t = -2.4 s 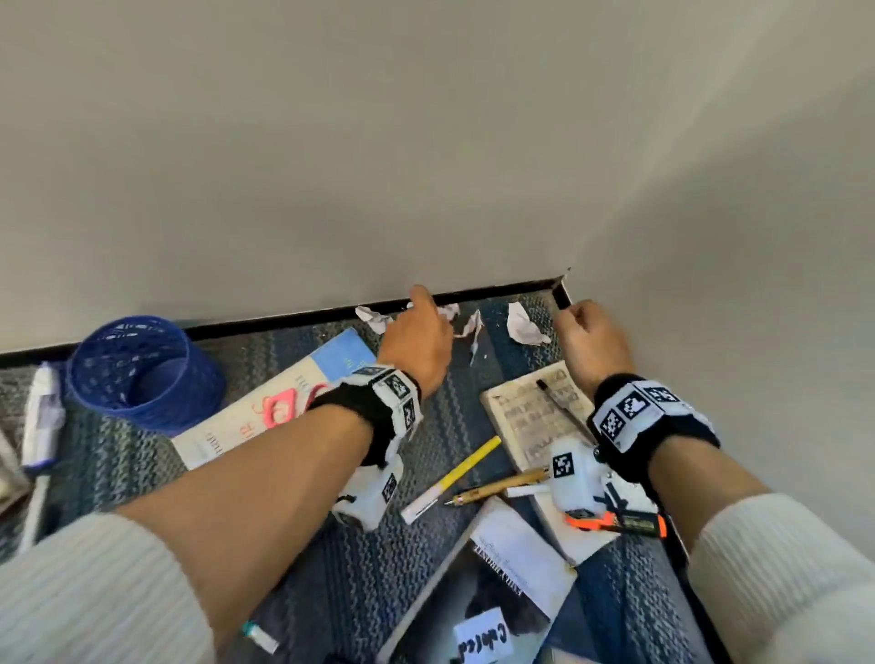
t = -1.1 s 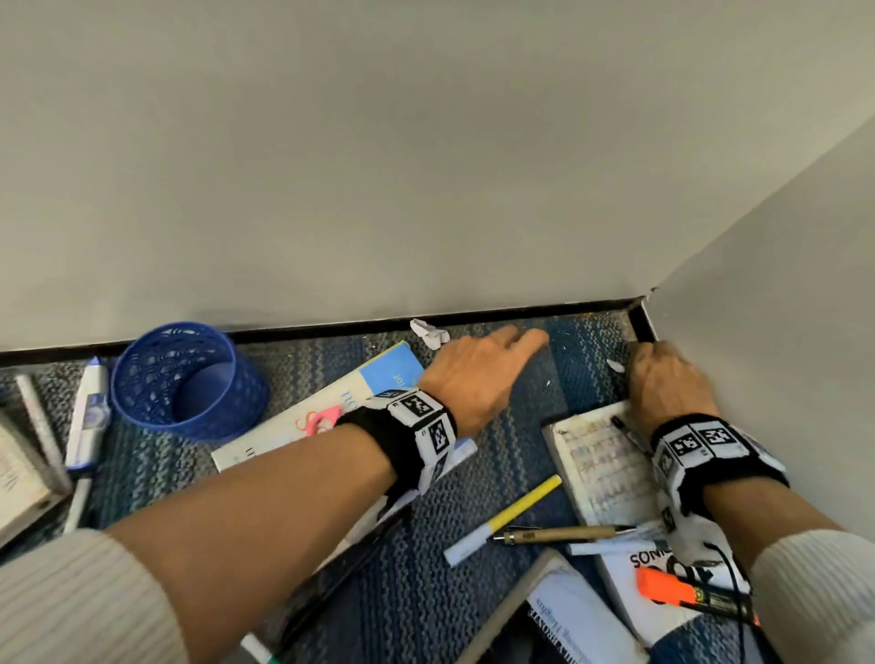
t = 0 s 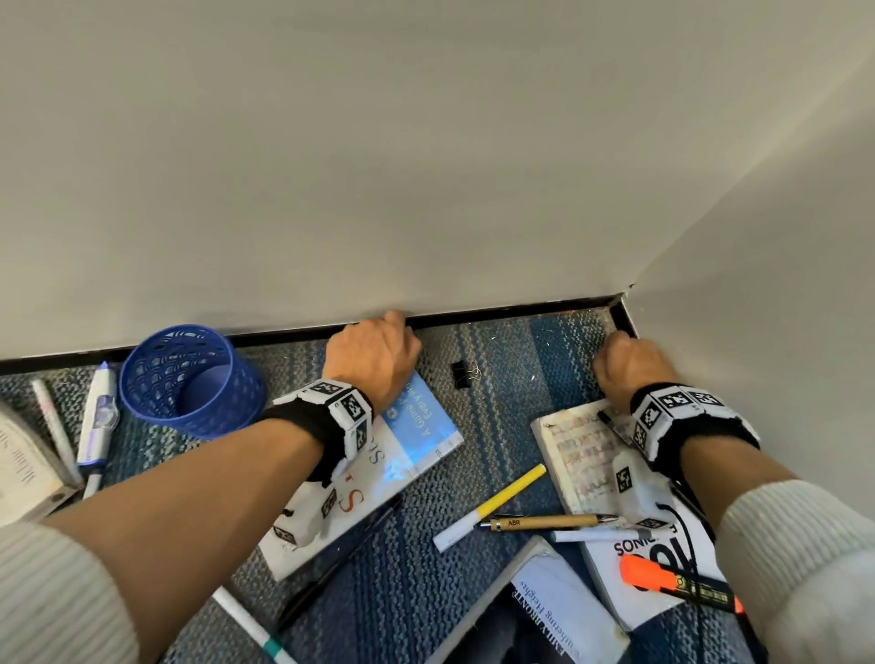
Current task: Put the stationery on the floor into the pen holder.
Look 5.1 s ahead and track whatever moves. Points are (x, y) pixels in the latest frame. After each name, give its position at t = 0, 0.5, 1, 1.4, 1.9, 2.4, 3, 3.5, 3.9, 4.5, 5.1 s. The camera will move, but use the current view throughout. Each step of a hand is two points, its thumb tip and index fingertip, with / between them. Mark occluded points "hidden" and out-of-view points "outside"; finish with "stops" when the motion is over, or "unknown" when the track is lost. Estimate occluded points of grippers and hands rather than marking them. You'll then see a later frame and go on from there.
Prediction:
white and blue Stress book: (376, 459) (376, 459) (367, 456) (375, 512) (347, 518) stops
crumpled white paper scrap: hidden (366, 337) (367, 363) (367, 387) (368, 421) hidden hidden hidden hidden hidden hidden
left hand: (416, 326)/(394, 331) (367, 331)/(352, 320) (351, 423)/(334, 360) (373, 442)/(362, 415) (367, 443)/(345, 436) (570, 628)/(494, 614) unknown
right hand: (599, 354)/(613, 356) (548, 375)/(551, 381) (535, 400)/(529, 365) (530, 397)/(528, 390) (605, 409)/(602, 428) outside unknown

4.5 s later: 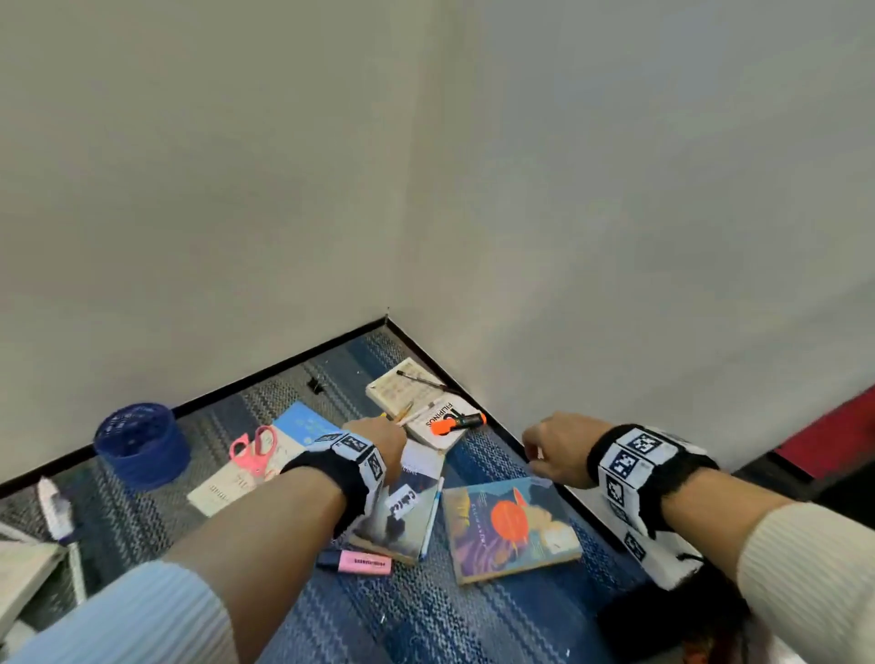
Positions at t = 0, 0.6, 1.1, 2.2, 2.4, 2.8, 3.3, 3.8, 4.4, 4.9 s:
yellow and white marker: (366, 438) (366, 438) (366, 438) (366, 438) (366, 438) (366, 438) (366, 438) (366, 438) (362, 448) (339, 420)
pink highlighter: (355, 561) (355, 561) (355, 561) (355, 561) (355, 561) (355, 561) (355, 561) (355, 561) (349, 548) (273, 496)
orange and black highlighter: (458, 423) (458, 423) (448, 416) (429, 405) stops
left hand: (391, 463)/(383, 455) (379, 460)/(346, 439) (388, 460)/(357, 449) (400, 478)/(391, 445) (459, 471)/(456, 448) (559, 559)/(559, 534) (471, 466)/(452, 452) (294, 514)/(289, 494) (326, 519)/(319, 520) (233, 484)/(240, 493)
right hand: (530, 459)/(537, 457) (481, 424)/(469, 403) (477, 417)/(477, 416) (493, 430)/(488, 433) (525, 425)/(521, 431) (799, 636)/(815, 640) (522, 488)/(528, 484) (366, 462)/(366, 453) (356, 470)/(368, 452) (321, 450)/(321, 454)

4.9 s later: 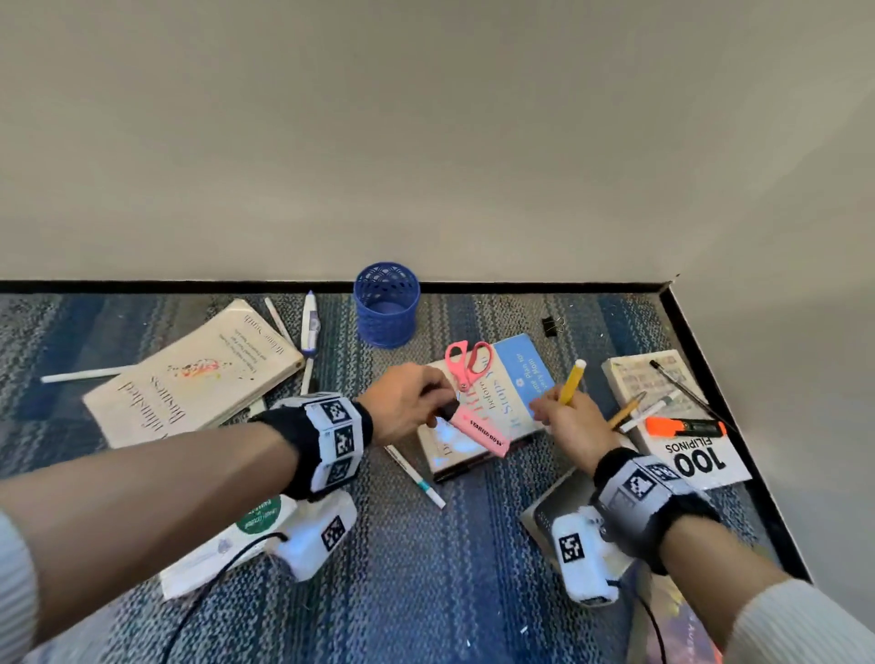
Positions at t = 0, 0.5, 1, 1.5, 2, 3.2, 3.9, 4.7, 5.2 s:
pink scissors: (468, 368) (468, 368) (468, 368) (468, 368) (468, 368) (468, 368) (468, 368) (468, 368) (483, 351)
yellow and white marker: (570, 385) (524, 358) (649, 385) (527, 382) (614, 387) (602, 425) (653, 402) (651, 343) (595, 361)
pink highlighter: (474, 427) (488, 401) (637, 395) (526, 403) (600, 402) (613, 460) (664, 419) (657, 364) (598, 391)
white marker with teal band: (416, 476) (416, 476) (418, 479) (476, 401) (569, 422) (601, 441) hidden hidden hidden
black pen: (465, 467) (465, 467) (465, 467) (465, 467) hidden (535, 435) hidden hidden (574, 363)
wooden pen: (625, 411) (625, 411) (625, 411) (625, 411) (625, 411) (625, 411) (626, 410) (585, 393) (529, 339)
slim white pen: (647, 412) (647, 412) (647, 412) (647, 412) (647, 412) (647, 412) (647, 412) (614, 413) (590, 414)
left hand: (448, 395)/(450, 406) (462, 433)/(451, 417) (392, 437)/(410, 418) (460, 406)/(449, 411) (564, 455)/(542, 466) (517, 466)/(504, 460) (604, 425)/(601, 411) (587, 384)/(567, 390) (510, 397)/(473, 357)
right hand: (540, 408)/(540, 414) (492, 389)/(489, 395) (616, 412)/(652, 424) (499, 415)/(499, 393) (570, 413)/(576, 416) (576, 463)/(573, 476) (659, 423)/(667, 412) (635, 360)/(656, 364) (559, 410)/(574, 388)

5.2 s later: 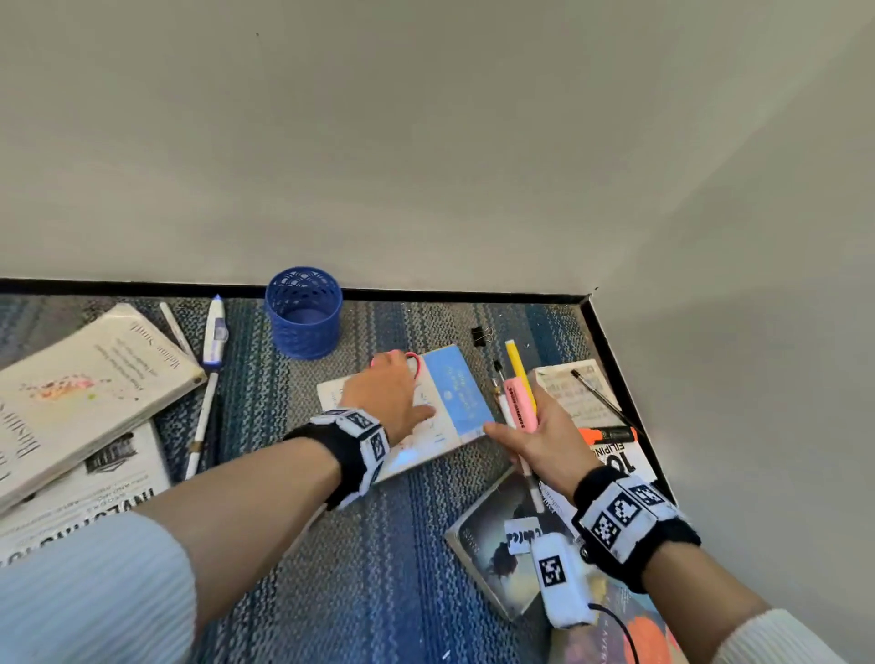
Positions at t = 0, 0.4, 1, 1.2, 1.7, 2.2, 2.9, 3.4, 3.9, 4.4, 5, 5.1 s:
blue mesh pen holder: (304, 312) (304, 312) (304, 312) (310, 332) (392, 298) (478, 372) (467, 370) (453, 393) (364, 374) (340, 395) (37, 448) outside
pink scissors: (409, 363) (380, 393) (295, 258) (285, 278) (362, 281) (497, 358) (479, 337) (469, 362) (388, 344) (360, 372) (91, 416) (20, 442)
yellow and white marker: (520, 372) (492, 326) (354, 222) (322, 236) (389, 279) (521, 369) (517, 372) (503, 394) (412, 350) (384, 377) (133, 392) (64, 417)
pink highlighter: (521, 404) (482, 351) (331, 248) (314, 264) (376, 297) (502, 385) (489, 384) (473, 404) (392, 359) (365, 384) hidden hidden
black pen: (499, 375) (462, 342) (335, 212) (312, 236) (376, 249) hidden hidden hidden hidden hidden hidden hidden
wooden pen: (454, 348) (404, 301) (323, 224) (336, 235) (369, 263) hidden hidden hidden hidden hidden hidden hidden
slim white pen: (513, 427) (466, 404) (304, 234) (323, 240) (366, 252) hidden hidden hidden hidden hidden hidden hidden
thin black paintbrush: (603, 398) (603, 398) (603, 398) (603, 398) (603, 398) (576, 391) (507, 355) (487, 379) hidden hidden hidden hidden
orange and black highlighter: (607, 435) (607, 435) (607, 435) (607, 435) (607, 435) (607, 435) (584, 443) (528, 345) (367, 323) (339, 351) (15, 399) outside
black binder clip: (479, 335) (479, 335) (479, 335) (479, 335) (479, 335) (479, 335) (479, 335) (479, 335) (479, 335) (429, 320) hidden hidden
white pen with brown band: (202, 424) (202, 424) (202, 424) (202, 424) (202, 424) (202, 424) (202, 424) (202, 424) (202, 424) (202, 424) (202, 424) (197, 447)
left hand: (436, 411)/(399, 369) (358, 428)/(354, 424) (295, 295)/(298, 290) (296, 298)/(282, 266) (405, 329)/(369, 275) (497, 406)/(479, 350) (480, 412)/(465, 338) (468, 430)/(456, 355) (391, 392)/(363, 319) (362, 421)/(336, 353) (94, 468)/(24, 387) (21, 500)/outside
right hand: (483, 424)/(499, 401) (451, 361)/(460, 373) (297, 231)/(308, 232) (276, 256)/(305, 253) (533, 371)/(546, 357) (590, 403)/(600, 400) (593, 411)/(600, 387) (530, 363)/(521, 335) (494, 319)/(467, 287) (424, 334)/(420, 316) (232, 411)/(175, 413) (220, 428)/(163, 429)

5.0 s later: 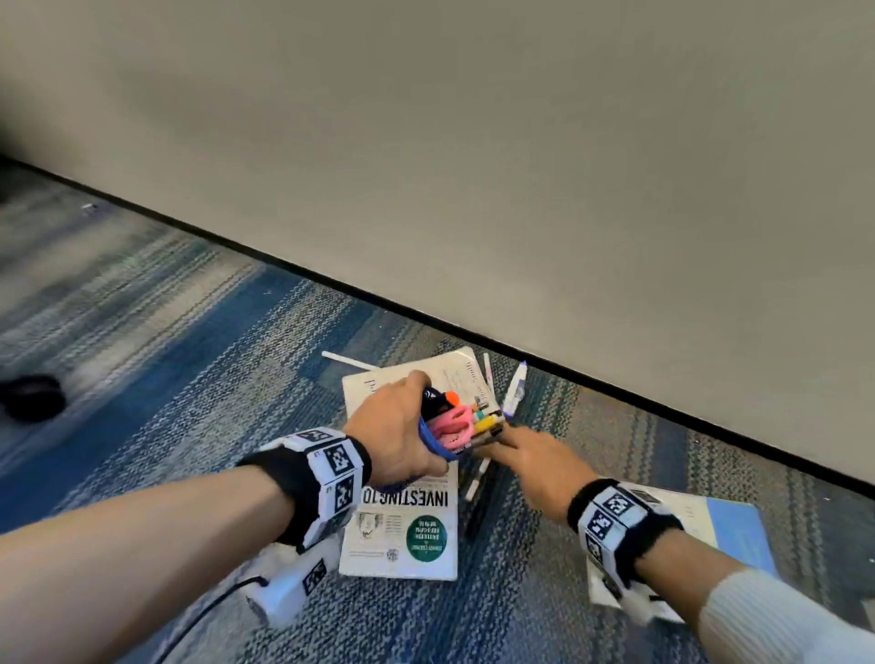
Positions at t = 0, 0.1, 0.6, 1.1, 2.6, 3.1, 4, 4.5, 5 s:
blue mesh pen holder: (432, 435) (392, 437) (417, 432) (479, 469) (384, 371) (318, 350) (297, 354) (463, 361) (511, 381)
pink scissors: (453, 426) (416, 424) (433, 424) (495, 473) (404, 371) (337, 353) (317, 351) (487, 370) (538, 391)
yellow and white marker: (487, 423) (449, 422) (462, 430) hidden (430, 359) (363, 337) (340, 334) (519, 360) (580, 381)
white marker with teal band: hidden hidden hidden hidden (424, 353) (357, 330) (332, 329) (391, 340) (465, 354)
orange and black highlighter: (442, 401) (405, 400) (429, 395) hidden (388, 342) (323, 325) (296, 326) (473, 325) (529, 344)
white pen with brown band: (477, 479) (477, 477) (522, 408) (483, 448) (411, 357) (343, 339) (326, 337) (383, 345) (453, 355)
white marker with pink print: (488, 374) (488, 374) (488, 374) (488, 374) (488, 374) (507, 338) (413, 278) (543, 317) (657, 312)
long plain white pen: (350, 361) (350, 361) (350, 361) (350, 361) (350, 361) (353, 344) (360, 301) (506, 340) (584, 349)
left hand: (451, 465)/(432, 390) (415, 465)/(395, 393) (424, 464)/(416, 386) (481, 489)/(475, 416) (406, 396)/(379, 337) (345, 376)/(315, 320) (328, 377)/(293, 326) (493, 400)/(465, 320) (544, 428)/(520, 338)
right hand: (522, 465)/(482, 445) (505, 473)/(467, 451) (552, 424)/(552, 423) (481, 443)/(484, 414) (494, 348)/(492, 348) (498, 362)/(507, 360) (373, 288)/(379, 302) (508, 344)/(500, 336) (605, 352)/(608, 349)

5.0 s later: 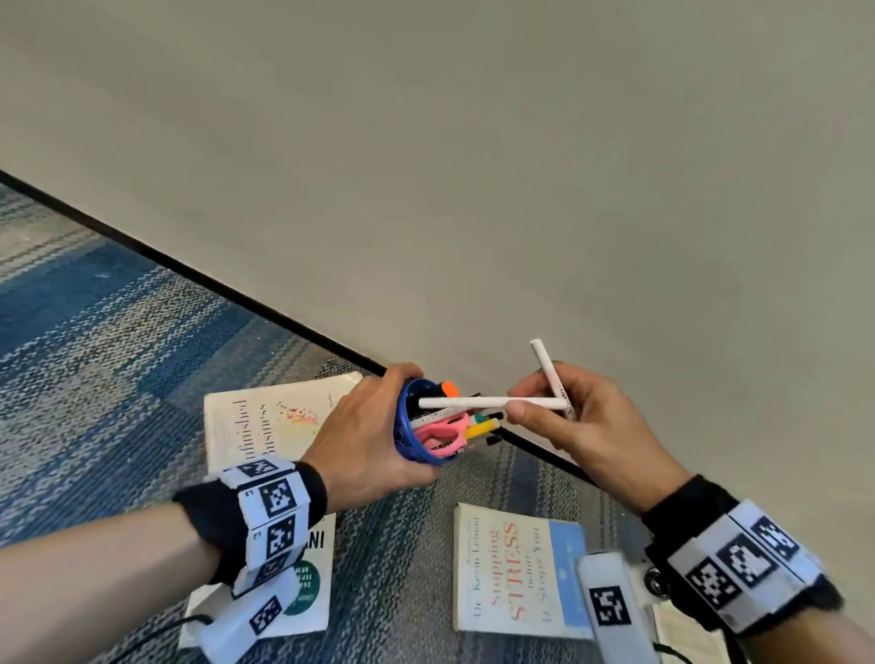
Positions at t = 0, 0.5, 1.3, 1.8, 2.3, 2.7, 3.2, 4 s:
blue mesh pen holder: (418, 424) (408, 425) (293, 387) (415, 438) (658, 509) (544, 498) (794, 492) hidden
pink scissors: (443, 435) (434, 436) (312, 391) (477, 438) (710, 505) (566, 494) (774, 479) hidden
yellow and white marker: (481, 429) (471, 429) (340, 373) (507, 429) (760, 515) (604, 499) (818, 422) hidden
pink highlighter: hidden hidden hidden hidden (709, 520) (570, 510) (841, 495) hidden
white marker with teal band: (374, 393) (467, 420) (335, 366) (504, 418) (759, 496) (599, 489) hidden hidden
black pen: hidden hidden hidden hidden (761, 527) (766, 487) (777, 405) hidden
orange and black highlighter: (442, 392) (429, 393) (294, 356) (464, 401) (702, 464) (574, 459) (732, 382) hidden
white pen with brown band: (351, 388) (442, 410) (310, 370) (480, 417) (722, 484) (575, 476) hidden hidden
white marker with pink print: (551, 375) (477, 379) (297, 368) (461, 412) (697, 476) (558, 473) hidden hidden
long plain white pen: (492, 403) (427, 419) (304, 377) hidden hidden hidden hidden hidden
white and blue correction pen: hidden hidden (404, 418) (449, 432) (684, 474) (554, 473) (793, 448) hidden
left hand: (446, 473)/(430, 381) (433, 475)/(419, 381) (319, 423)/(286, 356) (441, 482)/(425, 415) (709, 564)/(672, 451) (578, 558)/(574, 459) outside/(735, 391) unknown
right hand: (512, 409)/(513, 405) (495, 393)/(467, 372) (426, 442)/(409, 405) (434, 439)/(421, 407) (717, 606)/(715, 534) (507, 533)/(542, 492) (803, 624)/(769, 443) unknown

